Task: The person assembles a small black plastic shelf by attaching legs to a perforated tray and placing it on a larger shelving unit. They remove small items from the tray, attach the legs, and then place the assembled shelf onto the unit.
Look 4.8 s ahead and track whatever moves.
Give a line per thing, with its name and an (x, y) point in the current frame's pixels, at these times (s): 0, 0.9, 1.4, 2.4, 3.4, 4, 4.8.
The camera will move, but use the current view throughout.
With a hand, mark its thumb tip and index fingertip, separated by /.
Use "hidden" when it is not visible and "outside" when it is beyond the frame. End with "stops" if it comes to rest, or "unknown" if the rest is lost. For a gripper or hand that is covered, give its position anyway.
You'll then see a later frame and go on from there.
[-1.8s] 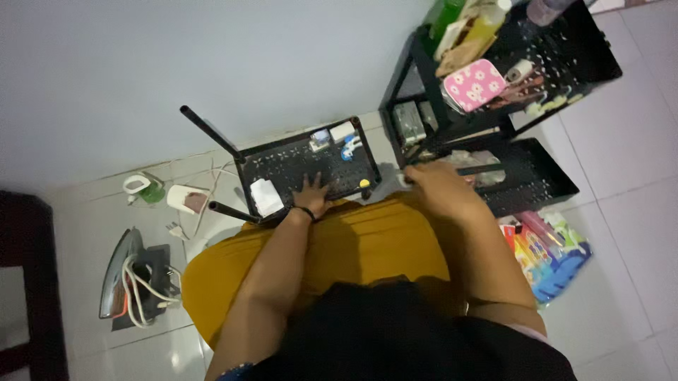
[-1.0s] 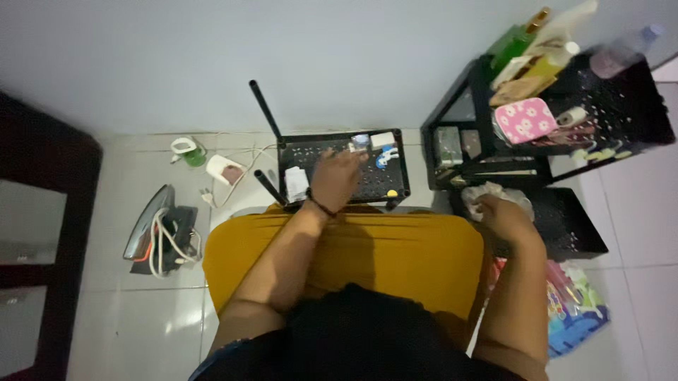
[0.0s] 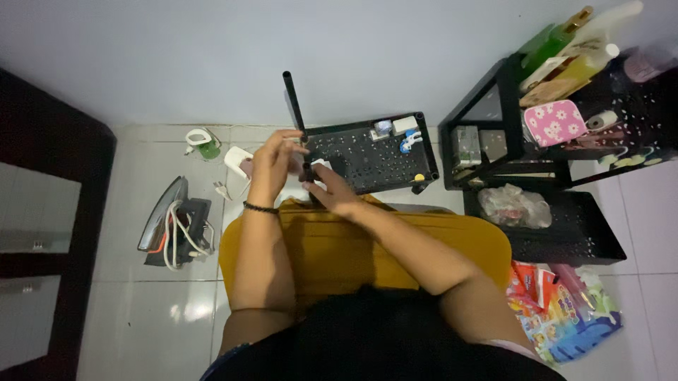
black plastic rod: (310, 180) (308, 177) (310, 174) (316, 172) (312, 172) (318, 168) (329, 164)
left hand: (290, 144)/(298, 136) (308, 179)/(301, 181) (309, 177)/(302, 180) (314, 177)/(307, 180) (315, 174)/(307, 178) (314, 163)/(309, 176) (314, 180)/(309, 183)
right hand: (306, 186)/(304, 175) (292, 170)/(292, 180) (294, 173)/(296, 173) (297, 160)/(299, 173) (296, 172)/(297, 174) (306, 157)/(306, 167) (317, 147)/(319, 167)

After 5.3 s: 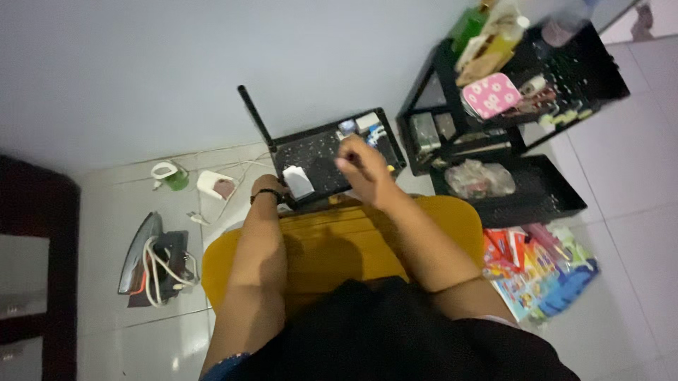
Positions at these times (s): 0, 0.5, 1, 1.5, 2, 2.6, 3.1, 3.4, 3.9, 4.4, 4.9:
black perforated tray with wheels: (332, 159) (341, 167) (340, 164) (325, 173) (329, 162) (323, 157) (325, 159) stops
black plastic rod: (404, 178) (494, 185) hidden hidden hidden hidden hidden hidden hidden hidden hidden
black plastic rod: (255, 115) (255, 115) (255, 115) (255, 115) (257, 132) (262, 133) (261, 135) (264, 136) (260, 138) (265, 131) (338, 148)
left hand: (286, 189)/(278, 190) (285, 196)/(276, 191) (284, 193)/(277, 195) (273, 173)/(268, 165) (271, 166)/(264, 150) stops
right hand: (339, 163)/(347, 164) (452, 175)/(452, 178) (429, 171)/(431, 169) (279, 147)/(273, 127) (239, 110)/(241, 119) (241, 97)/(261, 125) (254, 94)/(249, 123) (243, 92)/(263, 119) (252, 102)/(250, 121) (251, 86)/(258, 111) (233, 119)/(263, 135)

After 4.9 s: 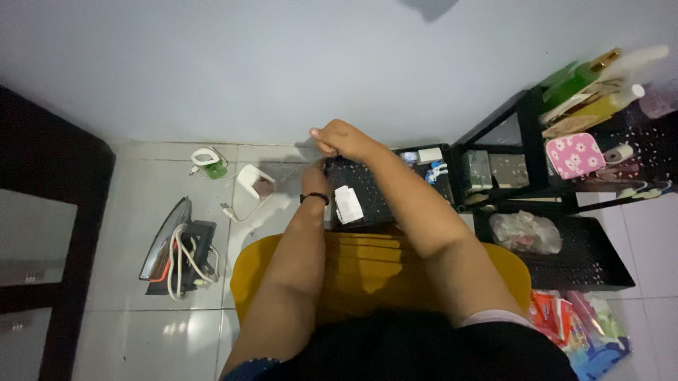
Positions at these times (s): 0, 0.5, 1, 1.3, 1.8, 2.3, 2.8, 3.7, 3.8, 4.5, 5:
black perforated tray with wheels: (390, 187) (389, 192) (394, 190) (399, 192) (398, 188) (394, 185) (394, 185) (411, 178) (420, 181) (431, 187) (435, 193)
black plastic rod: (403, 174) (470, 206) (537, 238) hidden hidden hidden hidden hidden hidden hidden hidden
white charger block: (429, 155) (429, 155) (429, 155) (429, 155) (429, 155) (429, 155) (429, 155) (429, 155) (429, 155) (455, 158) (462, 171)
small cream adapter: (422, 170) (422, 170) (422, 170) (422, 170) (422, 170) (422, 170) (422, 170) (422, 170) (422, 170) (449, 197) hidden
left hand: (326, 174)/(326, 159) (333, 179)/(325, 158) (336, 207)/(327, 197) (334, 195)/(326, 190) (332, 197)/(323, 193) (329, 190)/(326, 188) (330, 175)/(327, 180) (328, 176)/(327, 172) (332, 175)/(331, 172) (331, 181)/(335, 169) (337, 183)/(340, 169)
right hand: (316, 127)/(340, 148) (373, 209)/(390, 209) (493, 229)/(495, 230) (515, 240)/(512, 242) (487, 226)/(484, 224) (441, 200)/(458, 183) (448, 201)/(452, 185) (454, 178)/(481, 157) (449, 181)/(481, 153) (440, 210)/(458, 164) (458, 212)/(464, 183)

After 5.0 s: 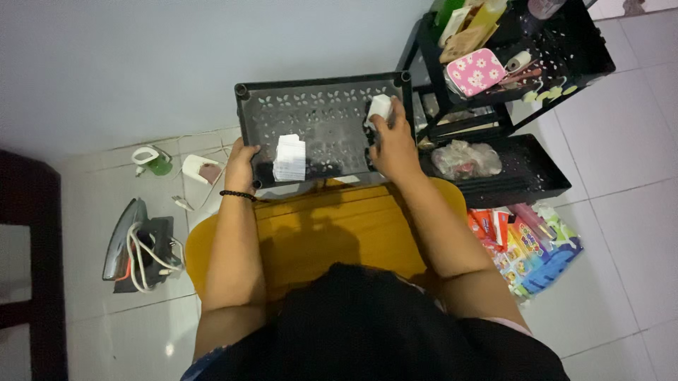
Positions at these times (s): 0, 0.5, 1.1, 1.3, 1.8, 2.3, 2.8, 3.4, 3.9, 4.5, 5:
black perforated tray with wheels: (323, 129) (326, 129) (332, 130) (332, 124) (329, 116) (326, 120) (330, 123) (334, 131) (329, 124) (318, 113) (321, 116)
white charger block: (379, 108) (391, 106) (460, 115) (498, 154) (489, 165) (482, 174) stops
blue and white clip: hidden hidden (446, 161) (477, 173) hidden hidden hidden hidden hidden hidden hidden
small cream adapter: hidden hidden (458, 133) (461, 148) (465, 174) (468, 192) stops
small pale blue container: (335, 110) (335, 110) (335, 110) (335, 110) (335, 110) (335, 110) hidden hidden (391, 147) (533, 123) (528, 111)
small yellow hook: (373, 152) (373, 152) (373, 152) (373, 152) (373, 152) hidden hidden hidden (379, 154) (533, 98) (534, 92)
right hand: (376, 148)/(372, 117) (385, 135)/(385, 110) (456, 142)/(472, 122) (492, 156)/(507, 147) (475, 165)/(489, 157) (396, 149)/(401, 125) (382, 154)/(395, 120) (391, 162)/(391, 136) (382, 156)/(387, 144) (530, 104)/(536, 115) (523, 101)/(533, 105)

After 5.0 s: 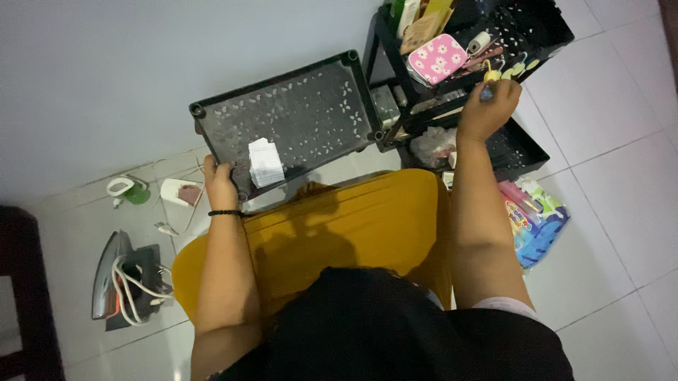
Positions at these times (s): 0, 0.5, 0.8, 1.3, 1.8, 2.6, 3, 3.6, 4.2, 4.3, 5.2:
black perforated tray with wheels: (288, 125) (283, 117) (288, 121) (288, 122) (281, 126) (281, 144) (271, 167) (255, 172) (256, 169) (258, 170) (241, 146)
white paper slip: (266, 163) (266, 163) (266, 163) (264, 165) (438, 150) (458, 176) stops
small pale blue container: (487, 93) (415, 113) (297, 159) (277, 161) (369, 166) (476, 171) stops
small yellow hook: (492, 74) (470, 83) stops
left hand: (229, 165)/(227, 154) (230, 164)/(224, 151) (237, 166)/(226, 152) (239, 165)/(228, 154) (234, 165)/(222, 154) (240, 171)/(238, 155) (228, 163)/(225, 147) (223, 157)/(170, 156) (207, 171)/(184, 153) (210, 172)/(190, 154) (223, 157)/(224, 147)
right hand: (482, 84)/(491, 86) (404, 110)/(411, 105) (287, 165)/(281, 142) (269, 162)/(271, 147) (442, 151)/(455, 139) (380, 131)/(365, 132) (325, 148)/(325, 151) (305, 174)/(304, 168) (311, 169)/(309, 164) (311, 171)/(309, 166) (296, 184)/(294, 152)

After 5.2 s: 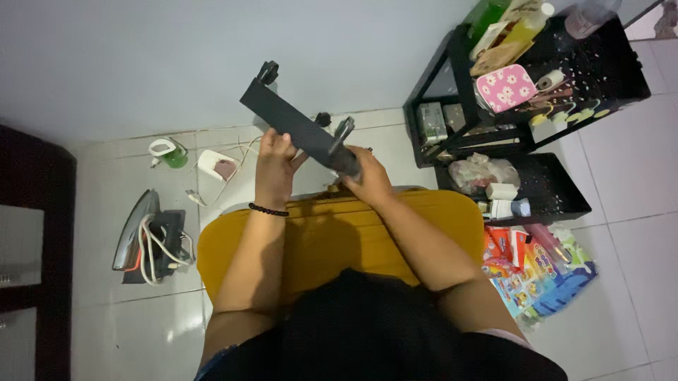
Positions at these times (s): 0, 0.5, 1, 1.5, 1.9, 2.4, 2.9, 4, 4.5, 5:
black perforated tray with wheels: (302, 129) (330, 117) (340, 99) (327, 113) (330, 144) (341, 141) (343, 140) (353, 140) (342, 130) (334, 126)
left hand: (286, 136)/(286, 126) (284, 139)/(279, 128) (276, 145)/(236, 133) (253, 139)/(223, 123) (277, 148)/(254, 127) (282, 150)/(275, 130) (294, 164)/(280, 149) (295, 153)/(290, 134) (291, 150)/(282, 135) (289, 154)/(280, 130)
right hand: (343, 177)/(349, 146) (362, 157)/(372, 139) (384, 143)/(382, 132) (371, 148)/(365, 144) (367, 161)/(356, 171) (351, 169)/(345, 178) (385, 146)/(396, 135) (379, 124)/(403, 109) (286, 142)/(280, 116) (357, 109)/(376, 88)

